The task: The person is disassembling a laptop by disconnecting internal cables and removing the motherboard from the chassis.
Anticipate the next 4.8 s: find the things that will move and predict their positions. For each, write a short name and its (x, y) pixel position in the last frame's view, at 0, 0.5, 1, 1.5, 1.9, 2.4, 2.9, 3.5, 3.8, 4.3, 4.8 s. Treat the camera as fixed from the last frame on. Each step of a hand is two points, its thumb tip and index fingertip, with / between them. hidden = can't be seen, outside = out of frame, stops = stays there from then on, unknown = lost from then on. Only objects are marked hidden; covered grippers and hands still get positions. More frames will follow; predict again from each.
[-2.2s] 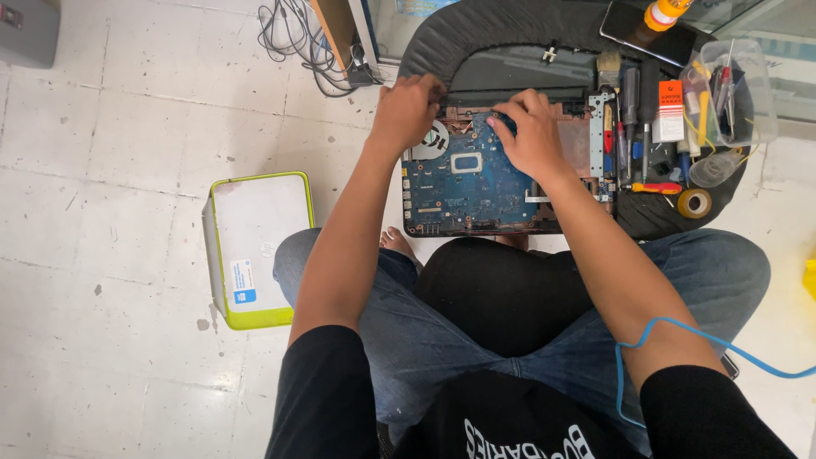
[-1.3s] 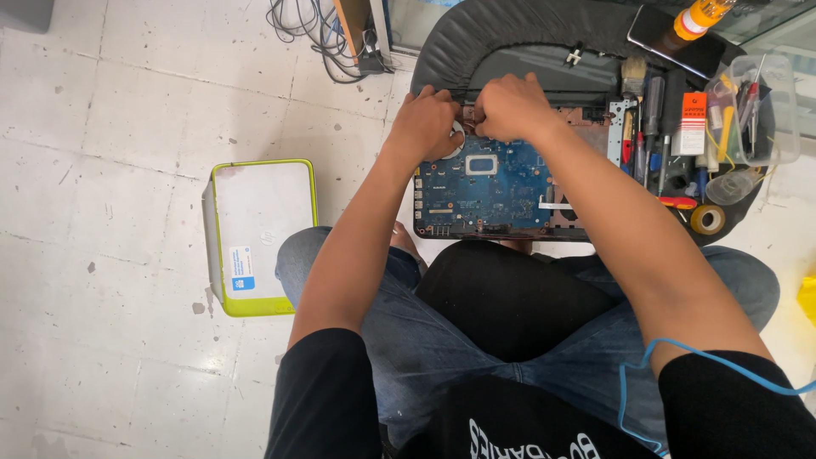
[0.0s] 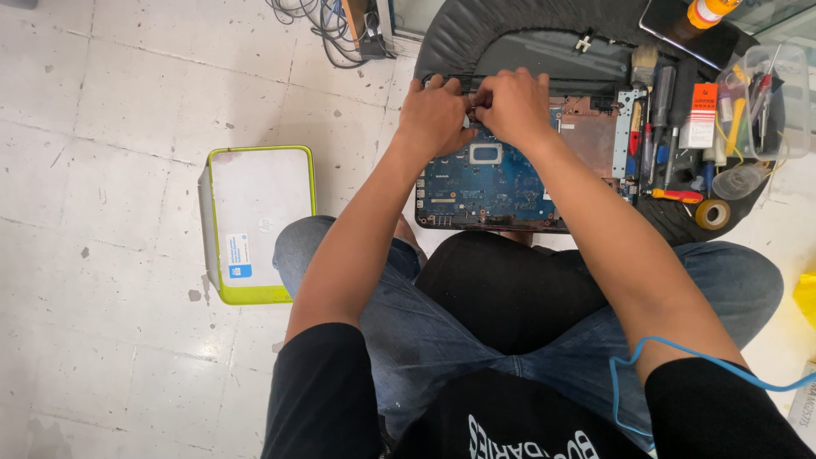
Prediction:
left hand: (476, 132)/(466, 103) (459, 120)/(451, 108) (458, 126)/(454, 109) (461, 125)/(466, 104) (465, 126)/(468, 103) (464, 117)/(466, 108) (462, 116)/(467, 111) (469, 113)/(466, 111) (466, 115)/(468, 111) (467, 116)/(473, 110) (469, 127)/(467, 118)
right hand: (478, 110)/(479, 106) (466, 109)/(475, 105) (466, 106)/(472, 103) (478, 106)/(477, 99) (479, 104)/(481, 90) (490, 115)/(497, 110) (490, 106)/(492, 106) (496, 123)/(502, 112) (499, 117)/(494, 117) (494, 123)/(493, 112) (486, 137)/(492, 109)

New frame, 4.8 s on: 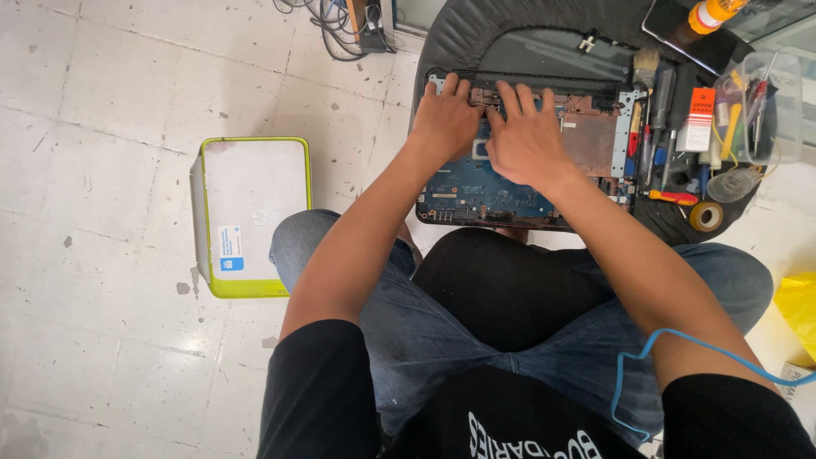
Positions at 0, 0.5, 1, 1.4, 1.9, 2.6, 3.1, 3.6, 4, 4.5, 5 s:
left hand: (470, 126)/(468, 117) (470, 122)/(467, 116) (467, 107)/(470, 103) (460, 112)/(467, 107) (463, 119)/(470, 112) (460, 119)/(465, 116) (464, 121)/(475, 112) (452, 104)/(471, 90) (458, 110)/(454, 87) (459, 105)/(459, 90) (463, 95)/(458, 70)
right hand: (488, 136)/(494, 109) (485, 129)/(496, 110) (486, 104)/(491, 90) (485, 105)/(492, 93) (491, 109)/(496, 92) (497, 100)/(493, 99) (506, 92)/(507, 90) (509, 123)/(516, 95) (541, 134)/(549, 99) (561, 122)/(566, 103) (562, 131)/(567, 114)

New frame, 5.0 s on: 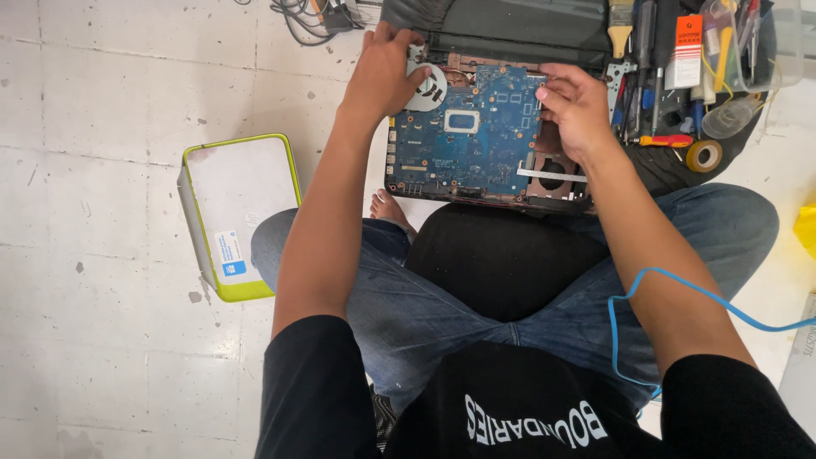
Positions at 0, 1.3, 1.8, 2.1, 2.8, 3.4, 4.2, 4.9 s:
opened laptop with blue motherboard: (497, 126) (505, 145) (507, 147) (499, 152) (536, 132) (537, 121) (534, 124) (534, 127)
white ribbon cable: (552, 176) (552, 176) (552, 176) (552, 176) (552, 176) (552, 176) (584, 158) (595, 166)
left hand: (426, 67)/(417, 40) (456, 205)/(418, 196) (458, 208)/(417, 200) (477, 209)/(441, 198) (532, 206)/(523, 202) (548, 189)/(579, 117) (550, 191)/(582, 124) (552, 189)/(573, 144)
right hand: (536, 89)/(540, 71) (540, 108)/(535, 90) (542, 114)/(541, 95) (531, 125)/(536, 102) (602, 130)/(599, 115) (582, 182)/(585, 136) (584, 200)/(591, 144) (581, 200)/(592, 145)

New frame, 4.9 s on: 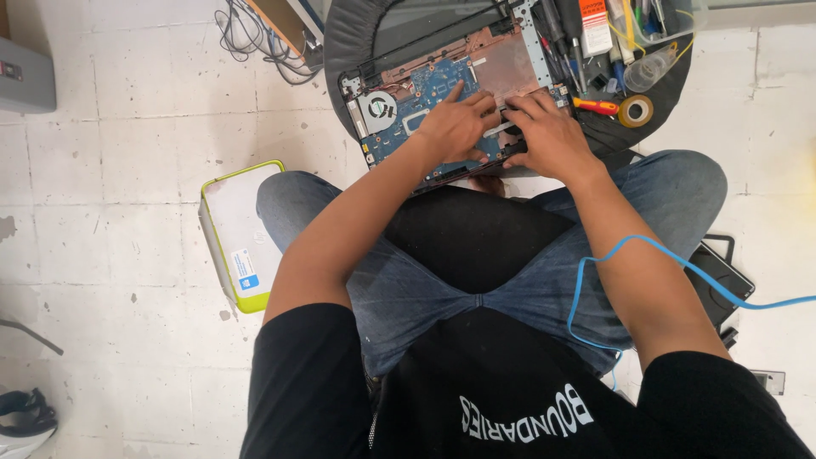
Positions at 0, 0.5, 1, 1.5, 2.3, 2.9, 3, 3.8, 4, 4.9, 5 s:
opened laptop with blue motherboard: (455, 107) (458, 101) (443, 105) (440, 105) (434, 106) stops
thin red and black wire: (396, 89) (396, 89) (396, 89) (396, 89) (362, 89) (367, 88) (366, 88) (360, 94) (364, 92) (382, 90) (382, 91)
left hand: (486, 161)/(497, 117) (449, 119)/(435, 87) (367, 107)/(360, 85) (352, 102)/(356, 76) (345, 103)/(349, 91) (348, 104)/(326, 89) (349, 105)/(329, 91) (352, 98)/(333, 96) (361, 104)/(338, 98) (378, 105)/(339, 102) (377, 104)/(338, 102)
right hand: (509, 165)/(507, 113) (500, 139)/(500, 112) (434, 78)/(426, 61) (423, 85)/(416, 64) (378, 88)/(375, 87) (380, 104)/(375, 85) (380, 105)/(371, 86) (381, 103)/(367, 89) (379, 103)/(369, 86) (393, 97)/(386, 84) (393, 98)/(388, 88)

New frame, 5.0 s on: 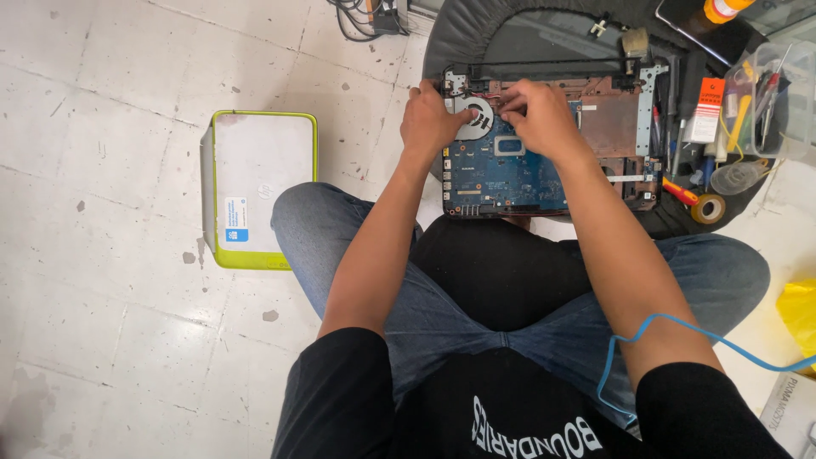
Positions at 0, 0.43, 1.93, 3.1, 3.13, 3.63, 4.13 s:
opened laptop with blue motherboard: (548, 143) (548, 143) (548, 143) (560, 156) stops
left hand: (478, 111)/(432, 90) (480, 115)/(434, 94) (482, 114)/(437, 95) outside outside outside (521, 326)/(549, 344)
right hand: (504, 114)/(502, 101) (500, 115)/(500, 98) (496, 120)/(503, 108) (671, 188)/(667, 190) (668, 188)/(666, 189) (646, 186)/(642, 187) (640, 194)/(647, 189)

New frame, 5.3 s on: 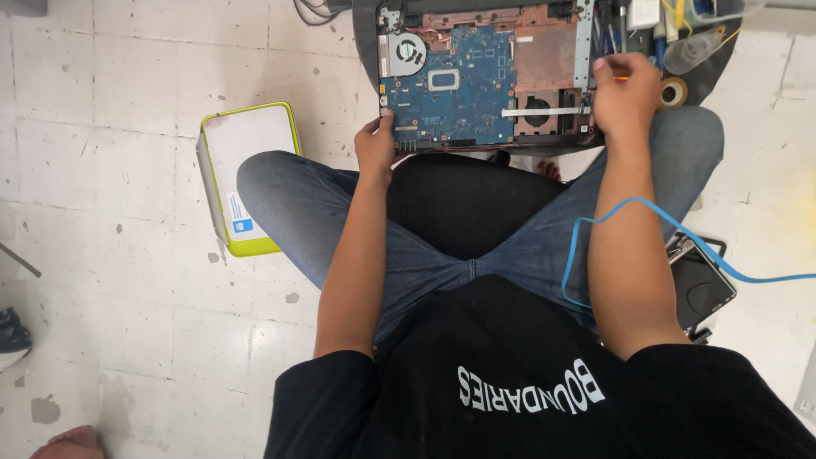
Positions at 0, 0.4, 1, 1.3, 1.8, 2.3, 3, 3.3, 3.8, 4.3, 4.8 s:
white ribbon cable: (541, 112) (541, 112) (526, 106) stops
left hand: (387, 110)/(382, 118) (395, 113)/(381, 123) (472, 121)/(467, 107) (502, 114)/(501, 100) (497, 108)/(503, 106) (503, 116)/(501, 105) (504, 115)/(503, 106) (502, 112)/(506, 106) (493, 125)/(506, 110) (464, 115)/(462, 87) (372, 122)/(365, 120)
right hand: (601, 60)/(603, 61) (541, 85)/(545, 81) (523, 110)/(521, 97) (520, 112)/(518, 99) (525, 111)/(522, 96) (522, 112)/(521, 100) (517, 113)/(515, 101) (517, 112)/(515, 100) (534, 106)/(530, 88) (624, 59)/(619, 51) (509, 100)/(511, 92)

